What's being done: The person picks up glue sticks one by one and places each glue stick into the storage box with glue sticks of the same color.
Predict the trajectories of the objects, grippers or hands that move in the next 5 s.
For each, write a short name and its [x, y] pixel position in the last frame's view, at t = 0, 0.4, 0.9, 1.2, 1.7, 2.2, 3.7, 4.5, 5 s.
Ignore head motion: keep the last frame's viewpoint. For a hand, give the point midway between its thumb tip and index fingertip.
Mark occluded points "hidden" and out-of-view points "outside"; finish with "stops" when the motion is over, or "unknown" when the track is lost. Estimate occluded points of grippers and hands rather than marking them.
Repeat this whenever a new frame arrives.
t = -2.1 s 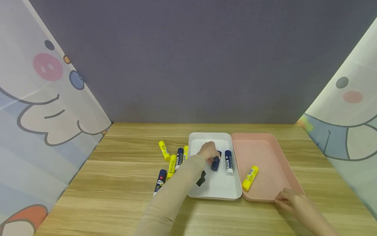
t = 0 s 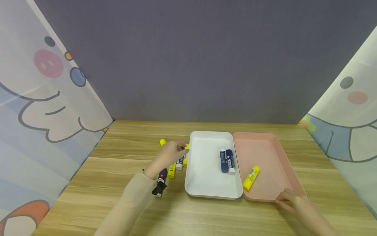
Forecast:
navy glue stick with red logo: [161, 180] [161, 180] [161, 180] [161, 180] [161, 182] [159, 182] [160, 174] [171, 164] [181, 158]
left hand: [187, 151] [177, 157] [165, 167] [161, 171] [159, 178] [159, 183] [159, 174] [170, 163] [181, 157]

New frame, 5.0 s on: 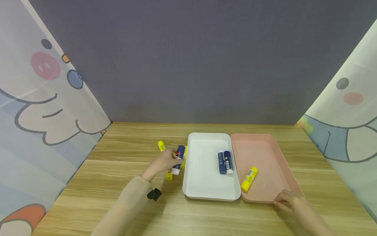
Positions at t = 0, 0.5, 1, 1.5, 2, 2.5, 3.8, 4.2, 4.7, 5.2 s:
navy glue stick with red logo: [178, 160] [191, 154] [201, 150] [208, 148] [212, 150] [212, 155] [214, 159] stops
left hand: [179, 159] [192, 154] [203, 151] [210, 150] [214, 151] [214, 156] [213, 154] [213, 152] [208, 149] [193, 150]

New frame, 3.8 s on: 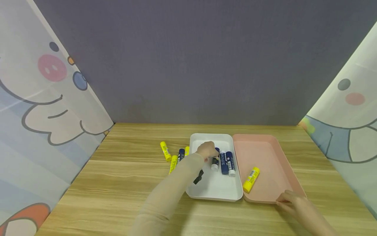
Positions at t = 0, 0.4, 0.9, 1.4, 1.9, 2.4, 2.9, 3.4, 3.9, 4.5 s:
left hand: [215, 155] [215, 152] [210, 149] [196, 150] [183, 155] [174, 160] [169, 165] [170, 170] stops

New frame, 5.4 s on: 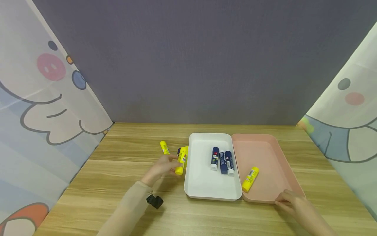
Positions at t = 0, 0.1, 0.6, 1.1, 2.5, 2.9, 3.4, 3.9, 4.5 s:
yellow glue stick: [181, 161] [184, 159] [203, 154] [219, 152] [248, 161] [249, 163] [251, 166] [241, 165] [241, 165]
left hand: [179, 163] [182, 162] [202, 157] [220, 155] [251, 167] [251, 167] [252, 168] [257, 165] [248, 161]

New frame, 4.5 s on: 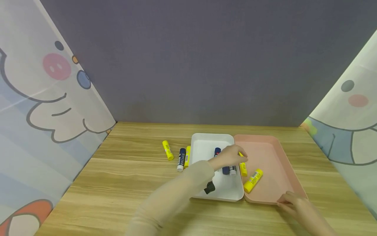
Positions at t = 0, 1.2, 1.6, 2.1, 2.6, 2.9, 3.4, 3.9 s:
left hand: [250, 162] [199, 145] [182, 143] [171, 143] [166, 144] [165, 148] [165, 151] [166, 151]

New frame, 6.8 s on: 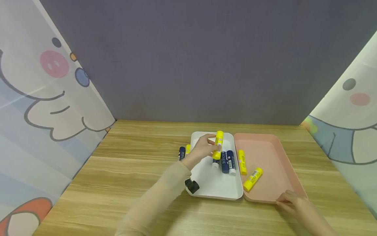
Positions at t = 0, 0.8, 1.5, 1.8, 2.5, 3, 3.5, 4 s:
yellow glue stick: [218, 146] [242, 157] [252, 164] [252, 165] [255, 174] [259, 180] stops
left hand: [219, 143] [246, 155] [256, 164] [257, 165] [258, 168] [258, 166] [247, 161] [229, 155]

